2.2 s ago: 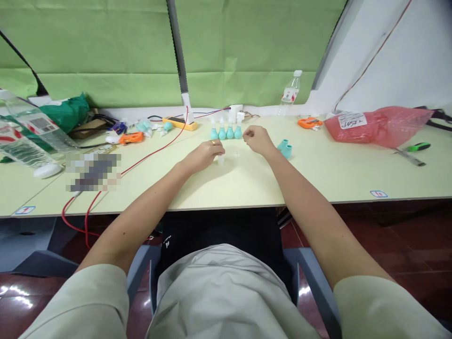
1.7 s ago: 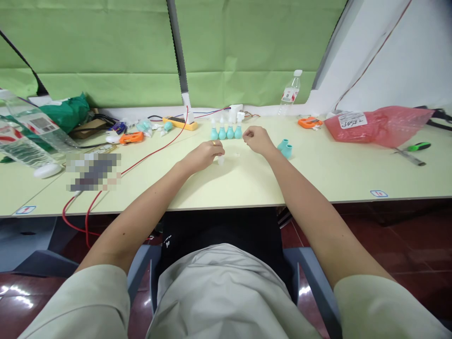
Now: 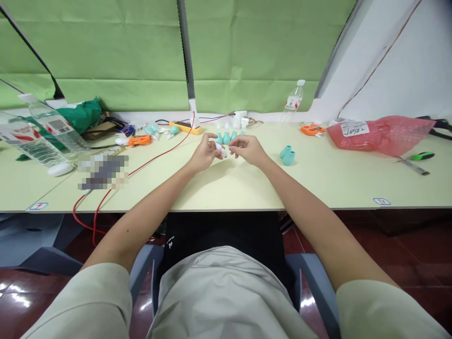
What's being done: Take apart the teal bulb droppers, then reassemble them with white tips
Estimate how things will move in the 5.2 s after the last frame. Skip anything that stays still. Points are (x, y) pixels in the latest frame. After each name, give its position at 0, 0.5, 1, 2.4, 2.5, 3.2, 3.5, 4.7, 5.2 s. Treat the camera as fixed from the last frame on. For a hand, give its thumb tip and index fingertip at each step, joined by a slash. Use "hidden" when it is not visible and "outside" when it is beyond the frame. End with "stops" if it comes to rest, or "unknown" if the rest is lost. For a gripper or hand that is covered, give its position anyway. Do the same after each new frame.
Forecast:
left hand: (224, 152)/(217, 140) (227, 151)/(220, 143) (226, 156)/(224, 148) (229, 148)/(221, 142) (227, 148)/(221, 143) (227, 149)/(221, 144) (227, 151)/(222, 146) (225, 148)/(227, 144) (224, 148)/(222, 143)
right hand: (228, 149)/(229, 148) (227, 151)/(226, 151) (228, 159)/(232, 153) (230, 143)/(228, 150) (230, 143)/(227, 153) (229, 144)/(231, 152) (229, 144)/(232, 153) (240, 123)/(241, 140) (282, 160)/(294, 155)

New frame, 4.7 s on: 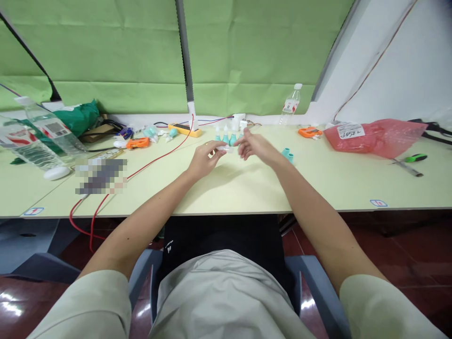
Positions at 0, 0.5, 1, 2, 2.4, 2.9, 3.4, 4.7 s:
teal bulb: (289, 157) (287, 157) (256, 141) (236, 147) (237, 147) (233, 152) (236, 153) (254, 136)
white dropper collar: (222, 148) (218, 147) (215, 145) (221, 149) (223, 148) (224, 151) (224, 154) (252, 127)
white dropper tip: (230, 149) (222, 149) (220, 145) (223, 148) (225, 148) hidden hidden hidden
left hand: (225, 150)/(227, 146) (223, 150)/(221, 145) (223, 147)/(221, 144) (225, 152)/(219, 150) (227, 152)/(221, 150) (226, 148)/(218, 152) (230, 156)/(220, 154) (211, 134)/(203, 132)
right hand: (240, 125)/(241, 142) (281, 162)/(293, 157) (256, 151)/(251, 140) (228, 152)/(227, 147) (228, 150)/(228, 147) (230, 157)/(228, 153) (229, 160)/(230, 158) (245, 135)/(254, 141)

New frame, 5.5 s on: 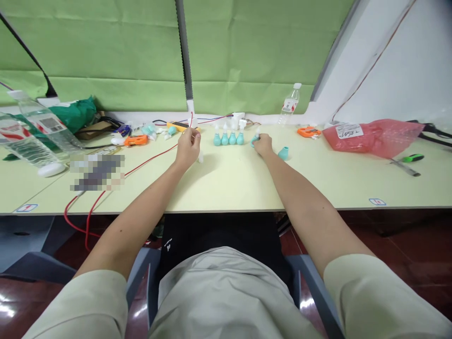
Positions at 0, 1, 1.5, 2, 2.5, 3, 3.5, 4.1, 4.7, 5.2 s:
white dropper tip: hidden hidden hidden hidden hidden hidden hidden hidden (212, 146) (223, 151)
left hand: (199, 134)/(198, 137) (197, 139)/(197, 140) (197, 140)/(198, 142) (201, 150)/(203, 147) (202, 159)/(202, 157) (201, 159)/(202, 158) (210, 164)/(211, 165) (201, 156)/(208, 146) (214, 147)/(209, 142) (227, 154)/(220, 149)
right hand: (254, 144)/(254, 141) (247, 144)/(248, 139) (246, 144)/(248, 140) (250, 150)/(254, 142) (241, 162)/(240, 159) (240, 161)/(240, 161) (243, 162)/(243, 162) (235, 155)/(238, 155) (227, 152)/(230, 150) (224, 151)/(226, 151)

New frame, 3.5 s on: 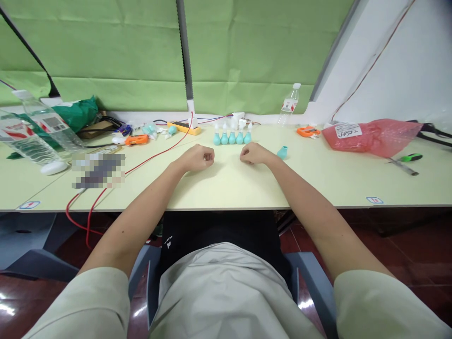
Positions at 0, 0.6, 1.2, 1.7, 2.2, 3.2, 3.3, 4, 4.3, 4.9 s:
white dropper collar: (207, 159) (226, 165) stops
white dropper tip: hidden hidden (212, 145) (222, 150) (226, 151) stops
left hand: (210, 162)/(211, 163) (201, 155)/(208, 146) (213, 147)/(209, 142) (226, 153)/(219, 148) (224, 155)/(227, 155) (227, 155)/(227, 151) (227, 156)/(228, 153) (228, 159)/(226, 147) stops
right hand: (242, 161)/(242, 161) (234, 154)/(237, 154) (226, 151)/(230, 149) (224, 150)/(225, 150) (226, 157)/(232, 152) (227, 151)/(229, 155) (227, 153)/(229, 156) (223, 152)/(230, 155) (228, 150)/(229, 157) (228, 151)/(230, 156)

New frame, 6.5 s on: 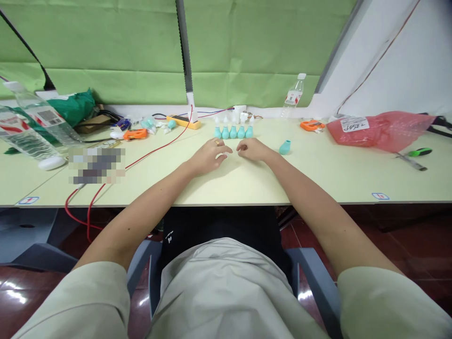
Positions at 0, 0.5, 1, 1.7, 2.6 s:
white dropper tip: hidden hidden (210, 155) (215, 135) (226, 141)
left hand: (225, 155)/(233, 154) (219, 157)/(229, 144) (209, 162)/(211, 160) (217, 132)/(216, 135) (227, 141)/(224, 139)
right hand: (240, 154)/(238, 152) (242, 155)/(239, 155) (243, 154)/(241, 155) (226, 131)/(230, 131) (223, 145)/(231, 144)

